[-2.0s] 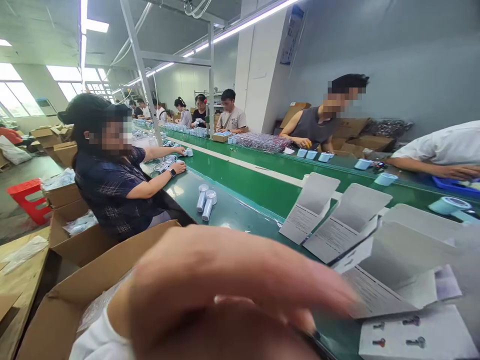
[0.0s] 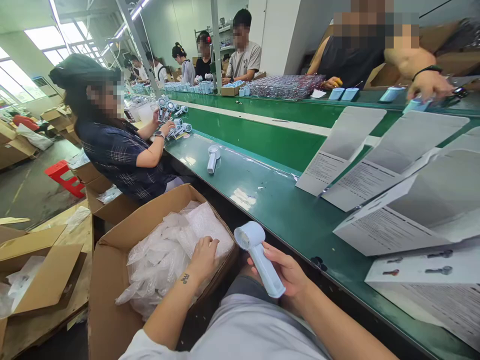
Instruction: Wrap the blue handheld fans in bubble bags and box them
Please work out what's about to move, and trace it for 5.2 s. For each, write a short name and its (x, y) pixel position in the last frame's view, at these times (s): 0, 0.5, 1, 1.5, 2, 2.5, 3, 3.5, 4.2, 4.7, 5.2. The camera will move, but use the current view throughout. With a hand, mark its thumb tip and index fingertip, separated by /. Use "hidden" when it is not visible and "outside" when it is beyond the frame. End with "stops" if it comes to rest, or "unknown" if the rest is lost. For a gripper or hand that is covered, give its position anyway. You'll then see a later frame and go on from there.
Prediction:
light blue handheld fan: (258, 256) (242, 271) (252, 275) (255, 278) (268, 282) (270, 283) (278, 276) (285, 305) (262, 205) (246, 167) (270, 146)
clear bubble bag: (208, 228) (210, 230) (211, 231) (226, 238) (246, 238) (253, 243) (269, 248) (319, 307) (293, 206) (254, 162) (277, 140)
white product box: (335, 154) (335, 154) (335, 154) (335, 154) (335, 154) (335, 154) (335, 154) (335, 154) (335, 154) (331, 136) (286, 188)
left hand: (217, 256)/(219, 245) (216, 250)/(222, 253) (222, 257)/(223, 257) (223, 246)/(223, 246) (233, 247)/(240, 251) (233, 261)/(241, 260) (249, 266)/(255, 270) (263, 275)/(268, 278) (269, 190)/(255, 182) (232, 139)/(229, 141) (253, 127)/(245, 127)
right hand: (262, 252)/(252, 243) (245, 267)/(231, 244) (257, 276)/(233, 245) (256, 275)/(244, 263) (267, 276)/(250, 255) (269, 271)/(264, 260) (276, 260)/(278, 256) (279, 288)/(290, 299) (311, 171)/(305, 170) (322, 154)/(317, 143) (289, 185)/(274, 181)

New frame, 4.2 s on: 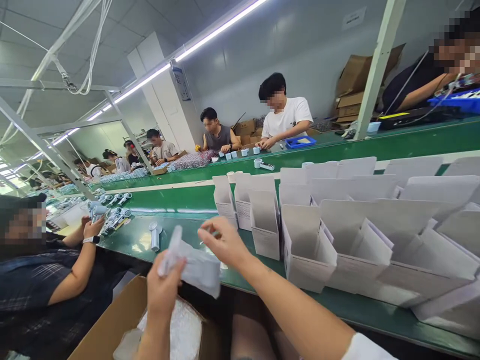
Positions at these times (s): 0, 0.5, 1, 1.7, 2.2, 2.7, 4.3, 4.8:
light blue handheld fan: (193, 270) (174, 240) (180, 220) (179, 218) (162, 226) (176, 226) (200, 220) (224, 184)
clear bubble bag: (192, 267) (170, 239) (176, 220) (177, 218) (158, 226) (171, 224) (198, 215) (222, 180)
white product box: (225, 202) (218, 197) (207, 245) (202, 240) (199, 238) (202, 244) (201, 222) (225, 187)
left hand: (184, 258)/(178, 254) (150, 228)/(151, 229) (158, 218)/(158, 216) (160, 222)/(158, 222) (141, 230)/(140, 231) (157, 217)/(155, 218) (206, 235)/(204, 223) (230, 196)/(227, 189)
right hand: (202, 232)/(203, 230) (219, 209)/(215, 202) (206, 242)/(197, 242) unknown

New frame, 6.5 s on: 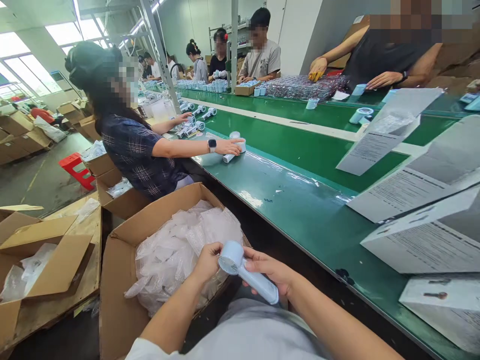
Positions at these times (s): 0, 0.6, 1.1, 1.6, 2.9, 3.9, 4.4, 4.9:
light blue handheld fan: (247, 272) (261, 275) (265, 267) (270, 258) (252, 174) (329, 131) (333, 162) (331, 172)
clear bubble bag: (215, 237) (227, 228) (245, 239) (267, 253) (255, 170) (344, 123) (346, 159) (345, 169)
white product box: (416, 180) (416, 180) (416, 180) (416, 180) (331, 171) (322, 183) (322, 184) (332, 184)
right hand: (247, 267)/(235, 254) (258, 264)/(250, 251) unknown

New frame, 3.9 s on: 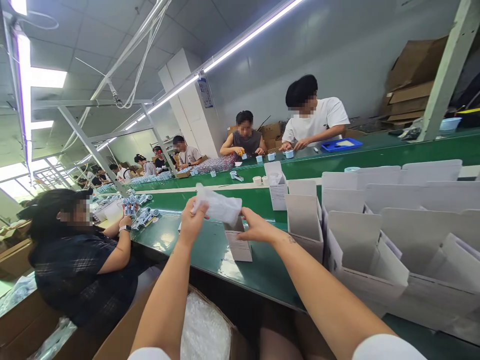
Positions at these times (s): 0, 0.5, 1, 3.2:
light blue handheld fan: (219, 208) (237, 221) (241, 226) hidden
clear bubble bag: (217, 206) (237, 219) (241, 225) hidden
white product box: (239, 238) (240, 238) (241, 237) (236, 191)
left hand: (204, 206)/(202, 201) (226, 216)/(238, 214) (227, 220)/(230, 224) (194, 231)/(193, 236)

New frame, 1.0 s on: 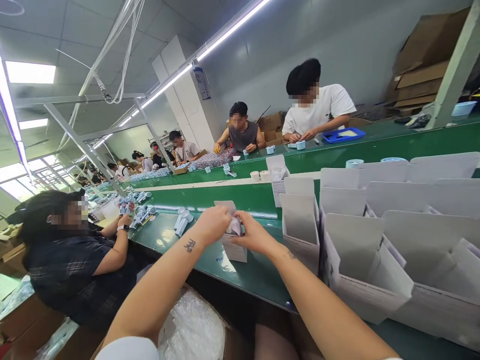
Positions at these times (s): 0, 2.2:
white product box: (235, 238) (232, 188)
left hand: (220, 220)/(224, 224) (190, 230)/(189, 234)

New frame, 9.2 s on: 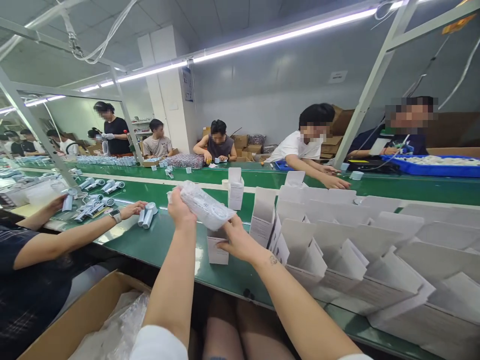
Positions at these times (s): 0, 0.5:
light blue handheld fan: (204, 207) (219, 207)
clear bubble bag: (203, 206) (218, 205)
left hand: (177, 189)/(179, 191) (201, 189)/(204, 191)
right hand: (222, 244)/(214, 218) (216, 243)/(225, 217)

